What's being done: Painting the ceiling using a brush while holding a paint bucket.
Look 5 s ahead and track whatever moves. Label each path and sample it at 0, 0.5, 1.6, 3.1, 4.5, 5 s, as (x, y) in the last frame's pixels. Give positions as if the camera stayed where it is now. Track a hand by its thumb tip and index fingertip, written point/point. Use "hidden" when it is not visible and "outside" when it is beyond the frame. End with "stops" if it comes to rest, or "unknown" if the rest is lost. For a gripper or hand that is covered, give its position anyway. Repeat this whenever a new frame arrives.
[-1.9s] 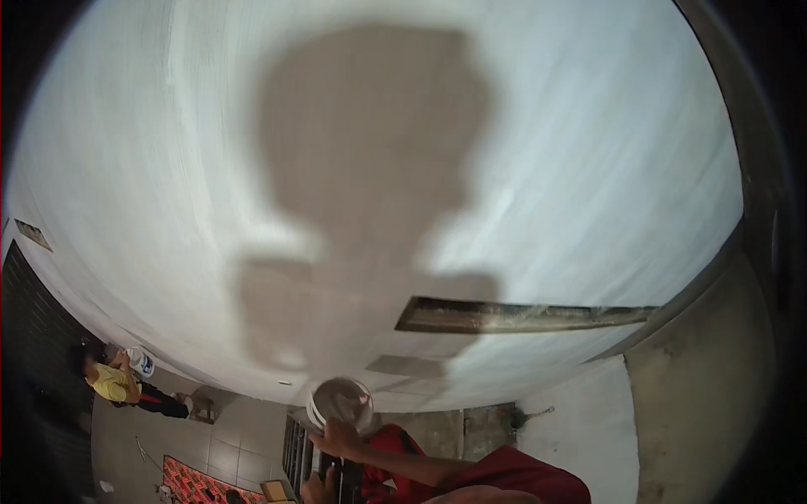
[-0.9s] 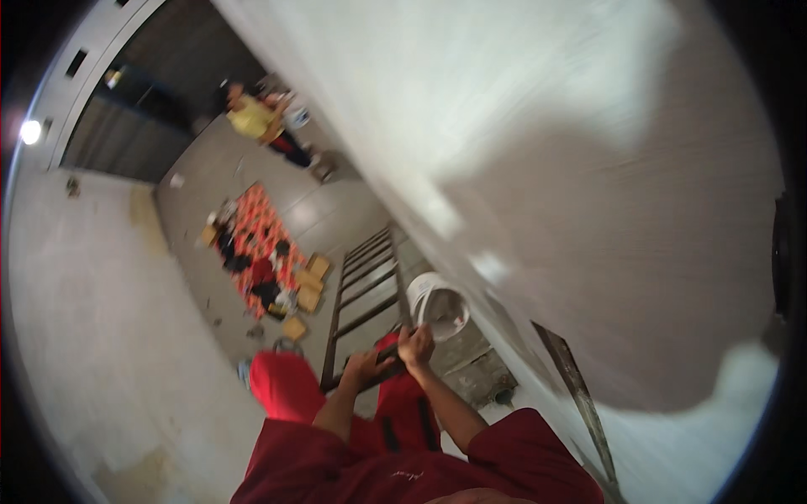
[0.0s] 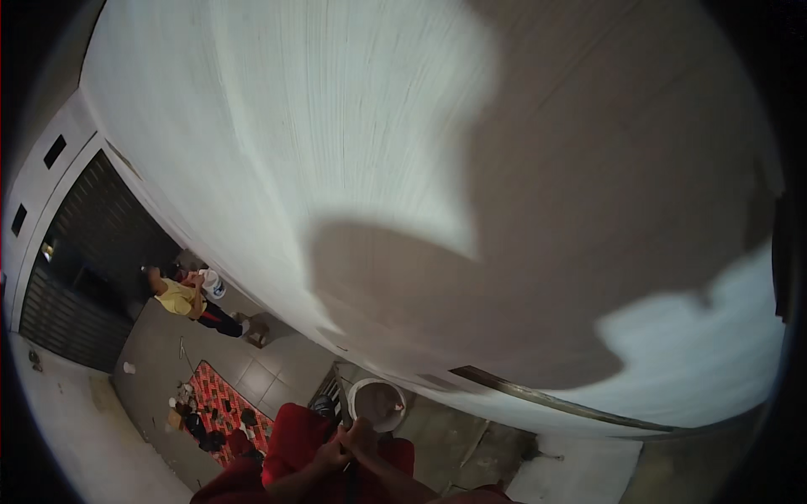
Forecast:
white plastic paint bucket: (377, 406) (378, 403) (409, 430) (380, 438) (356, 441) (367, 438)
wide paintbrush with red-marked handle: (388, 409) (387, 401) (417, 433) (388, 445) (359, 448) (367, 445)
left hand: (351, 448)/(340, 442) (347, 442)/(354, 435) (363, 443)/(356, 433) (312, 452)/(305, 446) (328, 465)/(337, 465) (333, 404)/(346, 393)
right hand: (342, 420)/(356, 420) (346, 415)/(361, 414) (432, 429)/(437, 426) (403, 424)/(397, 425) (377, 433)/(369, 431) (354, 438)/(350, 432)

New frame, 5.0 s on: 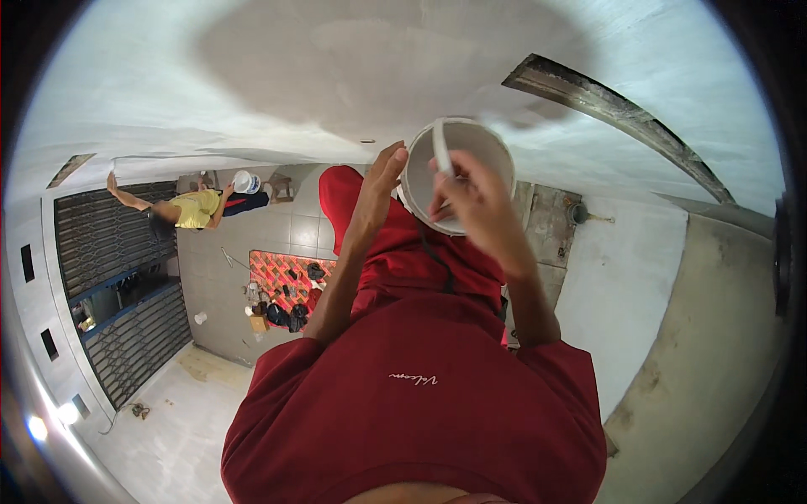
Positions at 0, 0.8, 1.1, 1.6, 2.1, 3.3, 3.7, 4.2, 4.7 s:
wide paintbrush with red-marked handle: (460, 186) (461, 192) (462, 193) (505, 187) (484, 197) (484, 199) (477, 196) (482, 194) (482, 199)
left hand: (393, 146)/(401, 141) (387, 174)/(400, 147) (393, 172)/(405, 151) (403, 148)/(412, 138) (385, 144)/(392, 134) (393, 139)/(403, 128) stops
right hand: (444, 168)/(434, 167) (481, 193)/(478, 190) (474, 197)/(473, 193) (526, 225)/(526, 215) (499, 232)/(507, 223) stops

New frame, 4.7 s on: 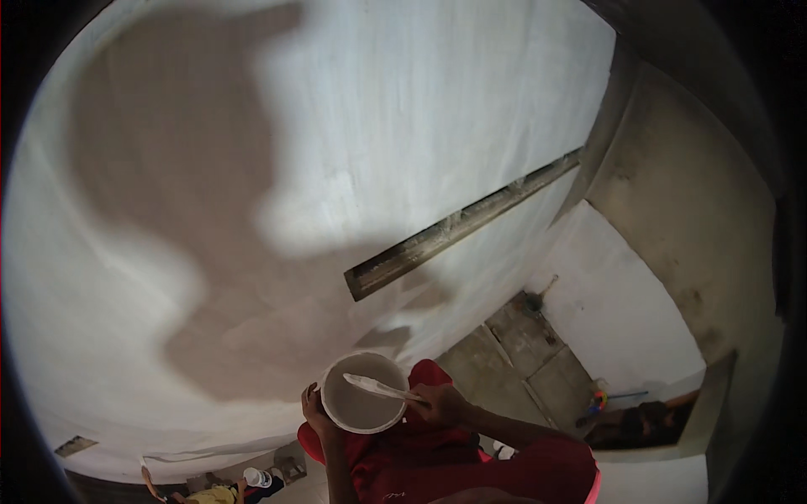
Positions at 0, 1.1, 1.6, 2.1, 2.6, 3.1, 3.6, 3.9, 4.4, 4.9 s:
wide paintbrush with red-marked handle: (381, 388) (379, 388) (384, 383) (387, 391) (386, 385) (387, 382) (389, 382) (385, 387) (382, 387) (360, 234)
right hand: (408, 401)/(411, 393) (413, 396)/(411, 390) (414, 390)/(410, 376) (417, 390)/(408, 380) (415, 393)/(405, 380) (416, 389)/(406, 378) (419, 389)/(410, 379) (421, 391)/(412, 381) (412, 367)/(406, 364) (423, 248)/(412, 229)

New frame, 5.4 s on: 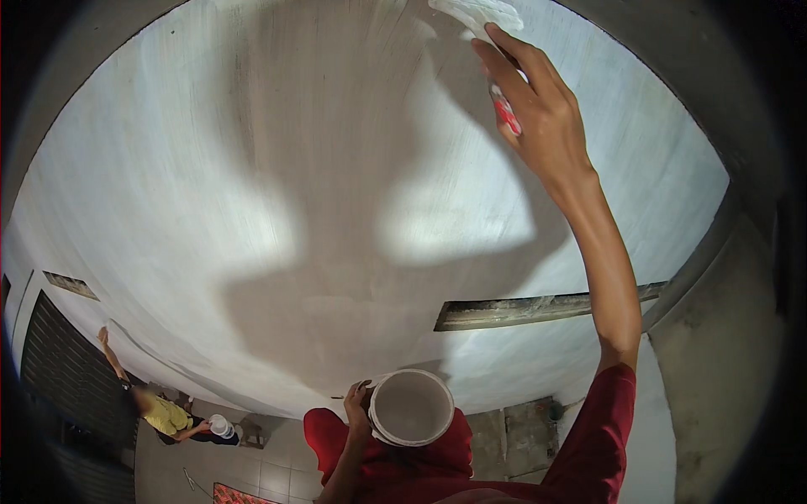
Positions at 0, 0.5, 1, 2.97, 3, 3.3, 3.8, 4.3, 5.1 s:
wide paintbrush with red-marked handle: (489, 38) (480, 26) (457, 62) (449, 110) (456, 90) (499, 47) (487, 41) (463, 32) (461, 73)
right hand: (502, 86)/(473, 42) (483, 56)/(471, 21) (466, 101)/(458, 79) (473, 125)/(458, 111) (481, 96)/(466, 82) (503, 51)/(489, 28) (489, 41)/(476, 10) (487, 53)/(470, 29) (480, 72)/(468, 53)

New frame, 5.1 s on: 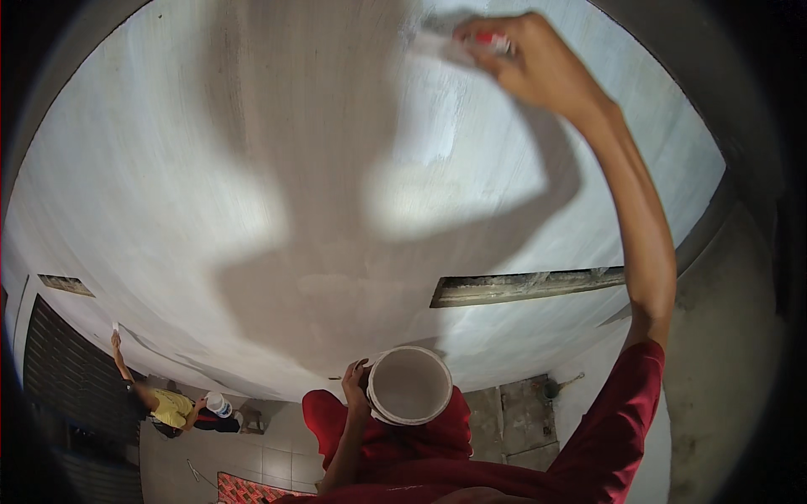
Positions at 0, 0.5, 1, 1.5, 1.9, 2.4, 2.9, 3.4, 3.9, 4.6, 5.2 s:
wide paintbrush with red-marked handle: (455, 47) (428, 112) (442, 122) (445, 75) (416, 239) (441, 143) (476, 3) (464, 4) (462, 8) (470, 13) (470, 10)
right hand: (475, 46)/(462, 27) (436, 149)/(428, 135) (457, 129)/(442, 114) (460, 103)/(452, 88) (439, 252)/(421, 242) outside (482, 3)/outside (468, 6)/outside (466, 18)/outside (472, 22)/outside (472, 9)/outside

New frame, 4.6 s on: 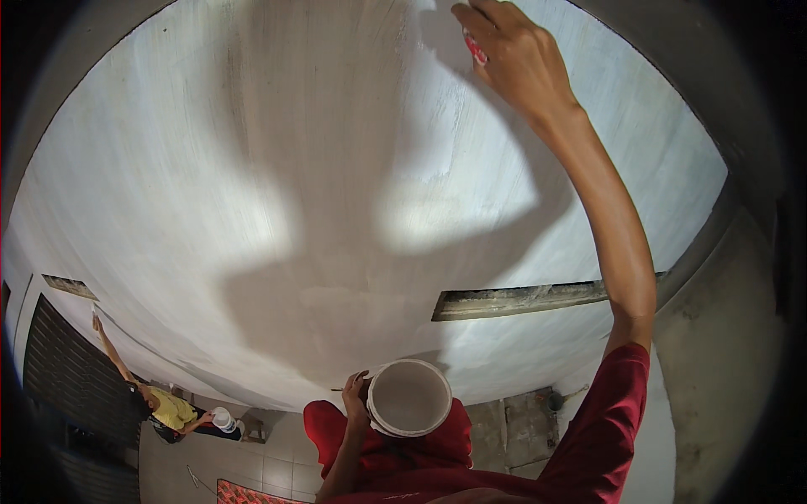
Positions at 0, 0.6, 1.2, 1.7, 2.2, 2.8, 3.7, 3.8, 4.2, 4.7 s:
wide paintbrush with red-marked handle: (469, 28) (469, 24) (451, 63) (440, 175) (438, 132) (456, 108) (488, 68) (475, 107) (428, 237) (508, 75)
right hand: (471, 36)/(464, 8) (472, 22)/outside (462, 95)/(445, 71) (453, 182)/(440, 170) (437, 187)/(436, 174) (482, 49)/(466, 42) (501, 62)/(486, 46) (505, 46)/(490, 35) (448, 251)/(434, 242) (503, 45)/(483, 26)

